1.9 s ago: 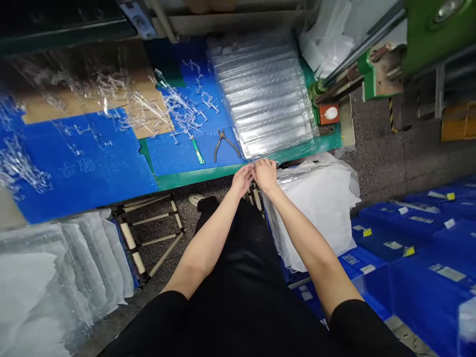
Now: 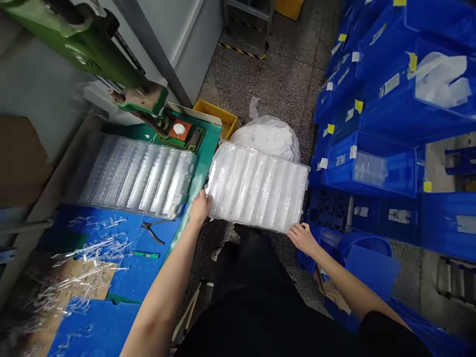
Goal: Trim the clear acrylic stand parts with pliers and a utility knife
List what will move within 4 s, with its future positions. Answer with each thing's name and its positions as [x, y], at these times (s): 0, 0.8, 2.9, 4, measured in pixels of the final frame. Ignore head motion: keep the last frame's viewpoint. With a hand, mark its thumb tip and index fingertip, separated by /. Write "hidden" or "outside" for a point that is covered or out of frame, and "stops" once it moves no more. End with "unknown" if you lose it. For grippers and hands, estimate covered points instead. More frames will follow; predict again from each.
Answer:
clear ribbed plastic tray: [257, 186] [223, 209] stops
clear ribbed plastic tray: [135, 177] [135, 177] outside outside
left hand: [210, 198]/[209, 194] [165, 226]/[170, 222] outside outside
right hand: [287, 236]/[287, 230] [162, 227]/[158, 221] unknown

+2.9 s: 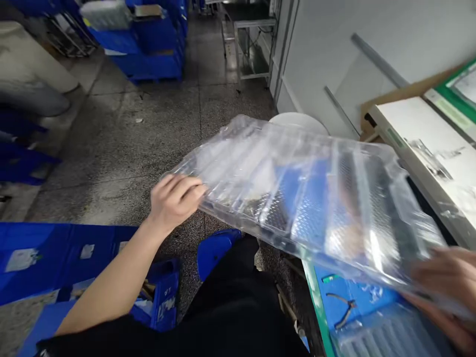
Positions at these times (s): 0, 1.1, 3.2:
clear ribbed plastic tray: [312, 198] [235, 153] [269, 177]
left hand: [203, 191]/[205, 192] [211, 176]/[215, 178] [245, 186]/[243, 177]

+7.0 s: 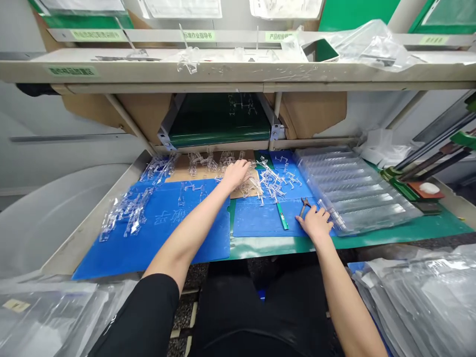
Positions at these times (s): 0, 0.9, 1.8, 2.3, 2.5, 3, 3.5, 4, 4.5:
dark-handled cutting pliers: [306, 206] [292, 213] [262, 248] [240, 250] [241, 248] [239, 243] [243, 232] [282, 248] [277, 250]
clear acrylic stand part: hidden [229, 216] [217, 227] [225, 230] [226, 228] [227, 228] [221, 220] [206, 225] [206, 225]
clear acrylic stand part: hidden [268, 220] [254, 214] [271, 226] [272, 226] [273, 228] [266, 218] [266, 218] [266, 206]
clear zigzag plastic runner: hidden [250, 222] [241, 227] [253, 234] [254, 234] [255, 234] [254, 224] stops
left hand: [250, 175]/[251, 167] [231, 212]/[231, 215] [211, 209]/[228, 215] [221, 212]/[237, 219] [222, 211]/[238, 219] [225, 210]/[240, 218] [224, 205]/[225, 215] [249, 208]/[248, 206] [262, 209]/[256, 209]
right hand: [298, 215]/[311, 208] [275, 222]/[281, 220] [256, 261]/[257, 263] [240, 265]/[240, 268] [241, 264]/[240, 268] [240, 261]/[242, 267] [242, 250]/[249, 256] [277, 269]/[280, 279] [271, 274]/[273, 281]

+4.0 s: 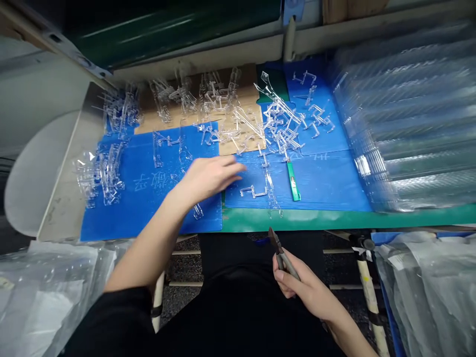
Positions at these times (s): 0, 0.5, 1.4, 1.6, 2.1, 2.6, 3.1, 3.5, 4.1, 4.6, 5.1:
dark-handled cutting pliers: [281, 254] [271, 256] [237, 236] [240, 233] [260, 197] [330, 153] [327, 161] stops
green utility knife: [293, 180] [293, 180] [293, 180] [293, 180] [293, 180] [293, 180] [296, 188] [258, 228] [239, 248] [257, 225] [230, 262]
clear acrylic stand part: [270, 185] [268, 172] [226, 212] [229, 210] [251, 193] [231, 167] [215, 212] [219, 227] [219, 240] [223, 248] [223, 254]
clear zigzag plastic runner: [252, 191] [251, 196] [249, 206] [252, 205] hidden hidden hidden hidden hidden hidden hidden
left hand: [239, 175]/[241, 170] [256, 181]/[246, 183] [219, 217]/[217, 224] [224, 214]/[221, 223] [256, 177]/[244, 188] [229, 183]/[220, 177] [202, 218]/[216, 218] [203, 237]/[213, 238] [206, 244]/[212, 250] [209, 257]/[217, 266] [211, 267]/[216, 277]
right hand: [273, 268]/[279, 275] [265, 272]/[269, 276] [228, 252]/[233, 252] [231, 250]/[237, 250] [249, 210]/[260, 215] [324, 160]/[339, 153] [293, 190]/[292, 189] [249, 236]/[240, 222] [239, 259]/[234, 242] [255, 238]/[245, 216] [232, 276]/[217, 254]

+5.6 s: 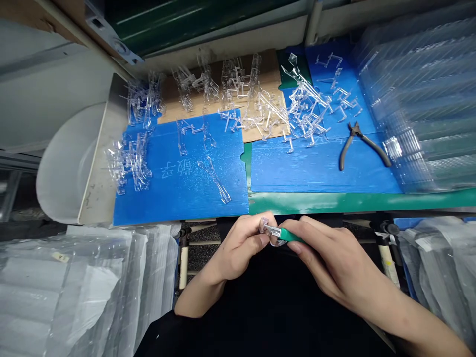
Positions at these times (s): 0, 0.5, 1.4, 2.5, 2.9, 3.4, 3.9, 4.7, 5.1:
green utility knife: [284, 234] [299, 209] [296, 228] [301, 214] [301, 205] [283, 239] [284, 243] [314, 221] [307, 208]
clear acrylic stand part: [268, 230] [266, 231] [270, 232] [275, 241] [268, 233] [266, 235] [266, 239] [265, 237] [267, 241]
left hand: [273, 236]/[275, 247] [269, 235]/[270, 245] [268, 240]/[273, 251] [271, 252]/[275, 257] [271, 239]/[273, 246] [271, 242]/[272, 249] [271, 242]/[271, 254] [267, 244]/[270, 250] [269, 250]/[271, 256]
right hand: [291, 242]/[278, 231] [299, 217]/[289, 214] [280, 231]/[280, 242] [282, 229]/[282, 250] [285, 214]/[283, 215] [287, 243]/[281, 241] [290, 252]/[284, 252] [286, 229]/[288, 223] [277, 217]/[281, 224]

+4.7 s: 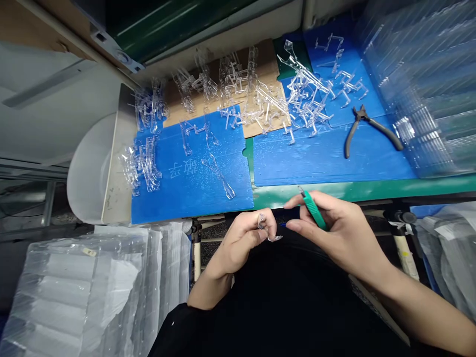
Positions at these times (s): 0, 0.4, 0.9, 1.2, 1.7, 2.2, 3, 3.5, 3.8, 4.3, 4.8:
green utility knife: [314, 209] [306, 196] [299, 209] [300, 202] [329, 197] [336, 200] [309, 218] [300, 229] [300, 228] [319, 204] [347, 216]
clear acrylic stand part: [266, 227] [268, 230] [263, 222] [261, 221] [252, 206] [261, 190] [253, 211] [250, 212] [247, 212] [256, 215] [266, 237]
left hand: [268, 234]/[271, 240] [269, 239]/[273, 245] [265, 224]/[267, 234] [264, 223]/[269, 232] [234, 193]/[241, 200] [199, 185]/[220, 169] [264, 216]/[268, 218] [265, 219]/[266, 221] [262, 216]/[266, 218] [274, 223]/[277, 223] [307, 256]/[272, 257]
right hand: [284, 217]/[287, 212] [274, 205]/[280, 213] [268, 227]/[271, 212] [274, 214]/[273, 214] [287, 200]/[293, 197] [302, 194]/[302, 198] [309, 225]/[302, 218] [305, 237]/[301, 225] [305, 236]/[303, 227] [317, 210]/[314, 202] [302, 219]/[306, 218]

